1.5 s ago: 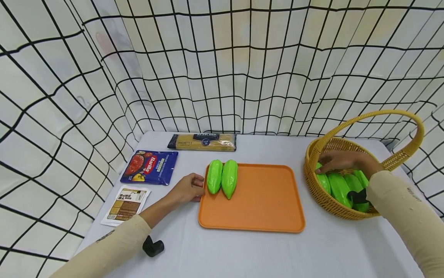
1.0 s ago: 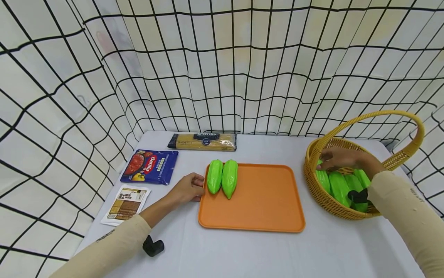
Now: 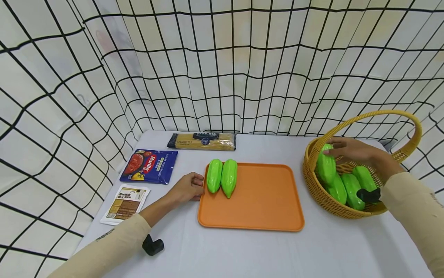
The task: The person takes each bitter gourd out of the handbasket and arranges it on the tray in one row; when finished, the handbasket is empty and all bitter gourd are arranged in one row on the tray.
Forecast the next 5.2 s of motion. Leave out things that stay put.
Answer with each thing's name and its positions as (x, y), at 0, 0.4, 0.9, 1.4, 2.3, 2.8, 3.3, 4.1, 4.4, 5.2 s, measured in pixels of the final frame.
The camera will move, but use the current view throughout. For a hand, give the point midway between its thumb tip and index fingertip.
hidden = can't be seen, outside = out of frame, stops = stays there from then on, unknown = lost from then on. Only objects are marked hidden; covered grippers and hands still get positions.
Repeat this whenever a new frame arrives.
green bitter gourd: (326, 164) (331, 166) (340, 169) (340, 175) (329, 185) (311, 188) (296, 193) (276, 190) (269, 188) (254, 180)
right hand: (314, 147) (319, 147) (326, 151) (327, 155) (313, 166) (294, 173) (280, 178) (261, 176) (254, 174) (241, 166)

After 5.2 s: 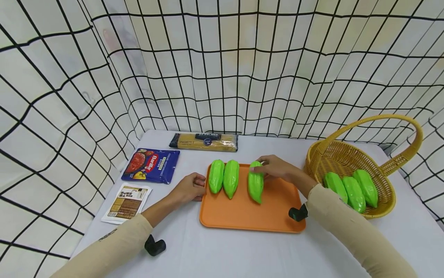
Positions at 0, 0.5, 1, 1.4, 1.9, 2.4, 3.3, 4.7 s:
green bitter gourd: (255, 181) (249, 179) (248, 179) (249, 180) (246, 178) stops
right hand: (242, 167) (238, 166) (240, 167) (241, 169) (239, 167) (238, 167) (244, 167) (311, 174)

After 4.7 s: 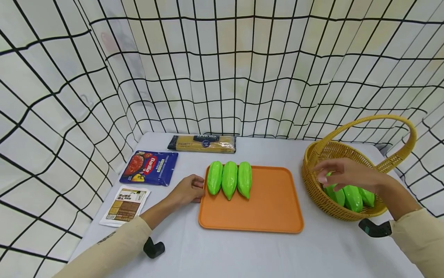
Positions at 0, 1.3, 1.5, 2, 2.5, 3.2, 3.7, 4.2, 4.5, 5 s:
green bitter gourd: (334, 192) (334, 192) (334, 192) (331, 191) (330, 190) (329, 189) (330, 183) (335, 178) (340, 181) (333, 188)
right hand: (308, 175) (309, 168) (308, 168) (310, 176) (308, 177) (311, 178) (313, 169) (320, 163) (326, 165) (320, 171)

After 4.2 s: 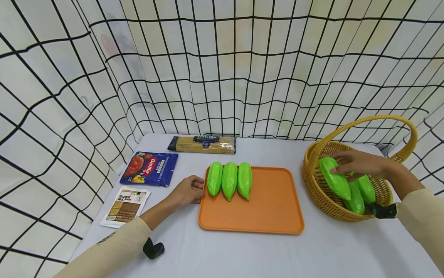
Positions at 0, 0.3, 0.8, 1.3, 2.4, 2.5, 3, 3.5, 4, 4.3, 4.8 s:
green bitter gourd: (335, 178) (340, 182) (333, 189) (324, 197) (294, 195) (292, 194) (285, 191) (277, 187) (270, 187) (267, 186) (263, 184)
right hand: (321, 164) (326, 166) (320, 172) (309, 181) (280, 181) (278, 181) (271, 177) (264, 174) (258, 174) (256, 174) (253, 172)

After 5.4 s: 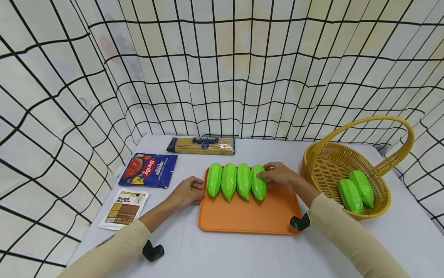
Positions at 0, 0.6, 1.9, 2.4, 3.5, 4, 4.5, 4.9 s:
green bitter gourd: (362, 188) (362, 188) (362, 188) (362, 188) (362, 188) (362, 188) (351, 183) (349, 183)
right hand: (251, 171) (252, 170) (262, 169) (284, 176) (331, 162) (333, 161) (321, 159) (320, 162)

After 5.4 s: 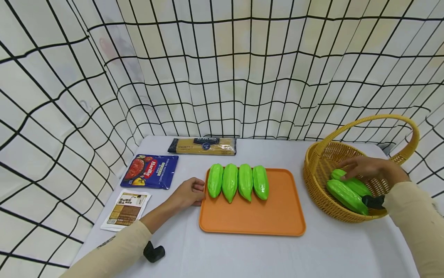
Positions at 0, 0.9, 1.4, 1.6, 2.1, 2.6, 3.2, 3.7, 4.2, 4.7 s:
green bitter gourd: (351, 184) (351, 181) (351, 176) (351, 174) (350, 176) (347, 183) (337, 191) (328, 196) (314, 196) (299, 192)
right hand: (329, 172) (331, 172) (330, 165) (330, 164) (333, 162) (330, 168) (319, 176) (311, 180) (298, 182) (284, 179)

